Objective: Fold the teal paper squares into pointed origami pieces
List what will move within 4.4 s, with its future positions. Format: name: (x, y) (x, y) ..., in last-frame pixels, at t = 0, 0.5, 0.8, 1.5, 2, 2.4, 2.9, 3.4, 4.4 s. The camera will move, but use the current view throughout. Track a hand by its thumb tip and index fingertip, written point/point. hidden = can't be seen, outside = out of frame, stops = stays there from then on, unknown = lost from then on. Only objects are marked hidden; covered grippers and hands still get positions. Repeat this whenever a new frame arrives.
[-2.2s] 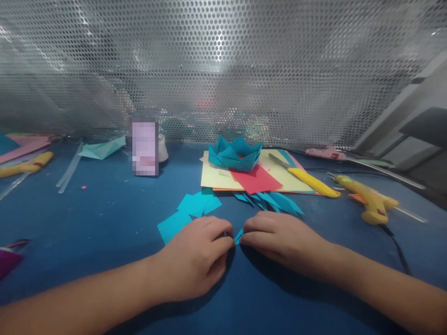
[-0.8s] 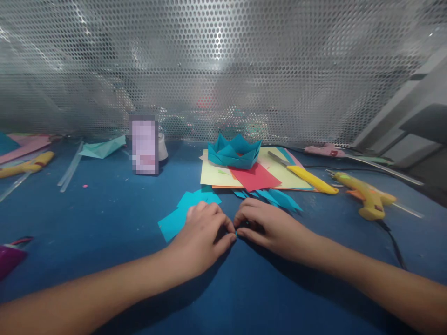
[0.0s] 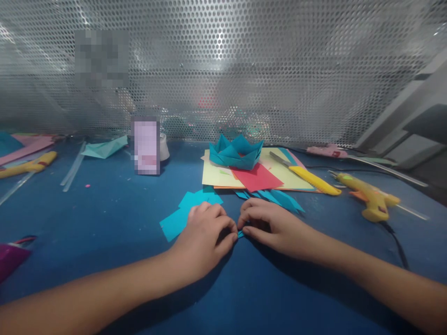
small folded teal paper piece: (240, 234) (240, 234) (240, 235) (243, 218) (242, 219) (242, 219) (245, 219) (246, 225) (247, 231)
left hand: (235, 234)/(234, 238) (235, 235)/(234, 236) (234, 236)/(233, 234) (245, 227)/(233, 229) (244, 227)/(233, 229) (242, 232)/(232, 234) (253, 233)/(236, 236) (247, 241)/(235, 241) (238, 251)/(236, 248)
right hand: (246, 227)/(240, 232) (245, 231)/(241, 232) (248, 231)/(243, 236) (242, 228)/(245, 224) (237, 235)/(247, 232) (235, 237)/(249, 234) (236, 234)/(253, 234) (236, 241)/(254, 236) (241, 240)/(248, 239)

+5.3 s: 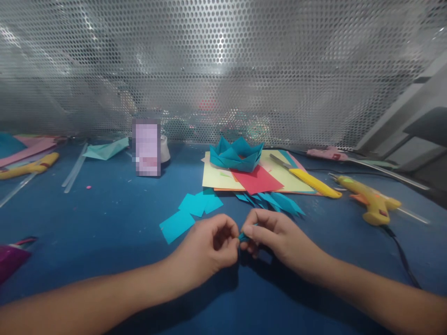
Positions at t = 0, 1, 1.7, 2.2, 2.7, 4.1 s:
small folded teal paper piece: (243, 237) (248, 228) (244, 234) (243, 242) (248, 231) (244, 236)
left hand: (235, 247)/(236, 241) (239, 232)/(236, 244) (243, 236)/(241, 245) (239, 241)/(237, 253) (241, 234)/(236, 245) (242, 237)/(233, 243)
right hand: (239, 229)/(247, 238) (238, 239)/(249, 237) (244, 236)/(250, 235) (240, 241)/(250, 243) (239, 241)/(246, 237) (242, 227)/(246, 248)

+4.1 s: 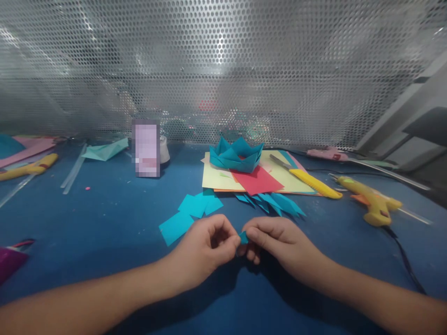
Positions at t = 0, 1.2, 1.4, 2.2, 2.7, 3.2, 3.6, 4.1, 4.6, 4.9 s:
small folded teal paper piece: (244, 238) (240, 197) hidden hidden hidden hidden hidden hidden hidden hidden
teal paper square: (175, 228) (175, 228) (175, 228) (194, 219) (190, 226) (209, 238) (223, 255) (225, 235) (224, 215) (229, 227)
left hand: (242, 239)/(232, 245) (246, 292)/(258, 302) (248, 288)/(257, 298) (189, 224)/(187, 213) (200, 226)/(197, 202) (228, 245)/(221, 195) (230, 249)/(227, 209) (237, 255)/(231, 215) (225, 225)/(218, 214) (232, 254)/(222, 236)
right hand: (242, 230)/(246, 251) (242, 199)/(244, 204) (236, 203)/(240, 203) (237, 257)/(241, 256) (236, 254)/(232, 249) (230, 257)/(211, 239) (237, 256)/(228, 252) (240, 233)/(237, 238) (238, 228)/(235, 209) (247, 219)/(239, 226)

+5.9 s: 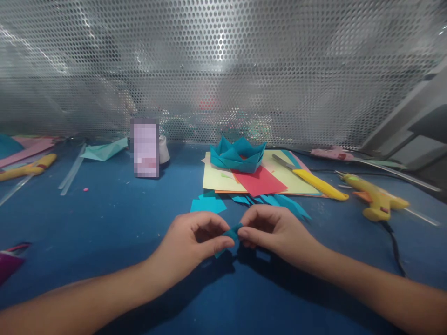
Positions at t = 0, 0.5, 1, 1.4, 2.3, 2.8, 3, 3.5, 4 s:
teal paper square: (231, 236) (233, 234) (237, 231) (237, 233) (232, 240) (230, 244) (231, 244) (230, 245) (227, 248)
left hand: (234, 241)/(228, 235) (234, 241)/(228, 235) (237, 246)/(229, 237) (239, 241)/(231, 237) (227, 236)/(237, 239) (227, 242)/(236, 246) (226, 245)/(235, 252) (223, 255)/(235, 248) (221, 257)/(229, 245)
right hand: (236, 235)/(244, 233) (236, 237)/(243, 226) (232, 248)/(240, 241) (232, 248)/(245, 240) (236, 228)/(247, 238) (239, 233)/(246, 234) (240, 235)/(247, 235) (239, 240)/(246, 243) (234, 259)/(241, 262)

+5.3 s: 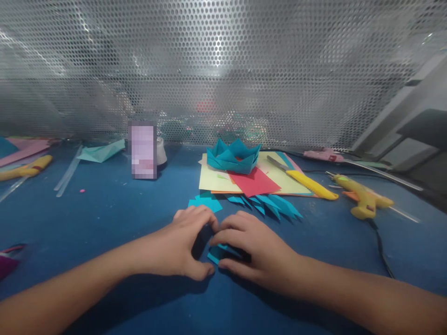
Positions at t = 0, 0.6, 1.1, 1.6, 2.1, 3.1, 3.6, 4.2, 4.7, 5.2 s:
teal paper square: (219, 253) (225, 240) (223, 243) (221, 240) (220, 239) (222, 236) (222, 237) (223, 240) (223, 239) (226, 245)
left hand: (207, 266)/(214, 239) (223, 247)/(223, 239) (220, 257)/(223, 240) (211, 244)/(219, 248) (212, 245)/(216, 245) (217, 248)/(218, 246) (216, 248)/(219, 246) (215, 252)/(218, 246) (216, 249)/(222, 254) (220, 256)/(220, 261)
right hand: (221, 263)/(213, 251) (227, 241)/(226, 252) (227, 244)/(225, 251) (226, 252)/(227, 254) (226, 251)/(230, 255) (228, 247)/(233, 250) (229, 247)/(234, 250) (229, 249)/(230, 242) (231, 248)/(230, 238) (227, 233)/(225, 238)

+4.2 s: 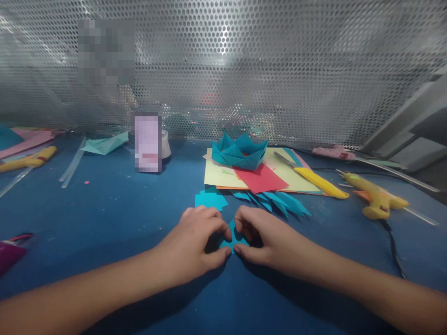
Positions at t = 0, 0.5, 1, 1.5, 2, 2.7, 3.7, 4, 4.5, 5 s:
teal paper square: (234, 237) (234, 236) (238, 242) (243, 243) (246, 245) stops
left hand: (225, 249)/(228, 243) (226, 246)/(232, 251) (232, 253)/(232, 259) (222, 258)/(235, 252) (220, 266)/(237, 253) (219, 268)/(237, 256) (215, 264)/(237, 249) (217, 264)/(238, 249) (216, 258)/(238, 250) (218, 261)/(236, 256)
right hand: (240, 246)/(241, 239) (242, 245)/(241, 235) (239, 230)/(236, 235) (248, 229)/(250, 235) (244, 232)/(247, 232) (242, 229)/(242, 230) (245, 229)/(238, 236) (248, 230)/(238, 238) (247, 233)/(239, 239) (248, 236)/(239, 237)

